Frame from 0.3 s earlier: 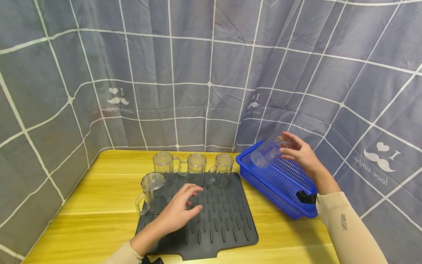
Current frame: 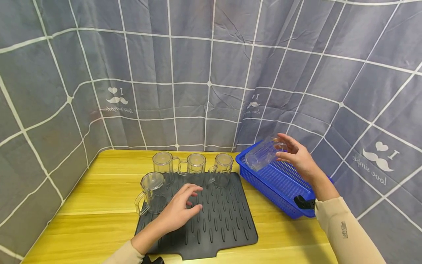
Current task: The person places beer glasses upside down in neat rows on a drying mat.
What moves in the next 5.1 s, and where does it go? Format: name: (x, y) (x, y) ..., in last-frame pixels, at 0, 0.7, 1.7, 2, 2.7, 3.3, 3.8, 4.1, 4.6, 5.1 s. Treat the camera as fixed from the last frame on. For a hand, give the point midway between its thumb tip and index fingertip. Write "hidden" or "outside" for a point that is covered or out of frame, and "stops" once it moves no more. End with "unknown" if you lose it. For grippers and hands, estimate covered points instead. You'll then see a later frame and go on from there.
clear glass beer mug: (261, 154) (248, 169) (225, 183) (220, 185) (219, 188) (219, 192) (213, 192) (207, 191) (199, 192) (196, 195)
left hand: (201, 198) (202, 195) (204, 191) (202, 190) (202, 191) (203, 194) (202, 189) (201, 185) (199, 183) (198, 185)
right hand: (275, 143) (260, 156) (240, 171) (235, 174) (234, 181) (232, 188) (229, 192) (231, 190) (234, 189) (236, 190)

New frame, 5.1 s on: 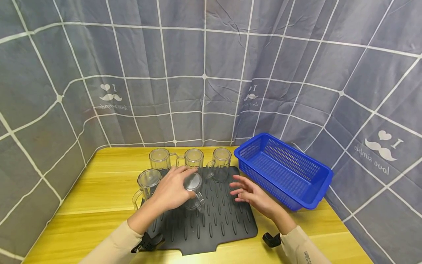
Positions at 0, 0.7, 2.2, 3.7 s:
left hand: (194, 181) (195, 182) (195, 179) (184, 178)
right hand: (234, 185) (235, 185) (235, 185) (224, 176)

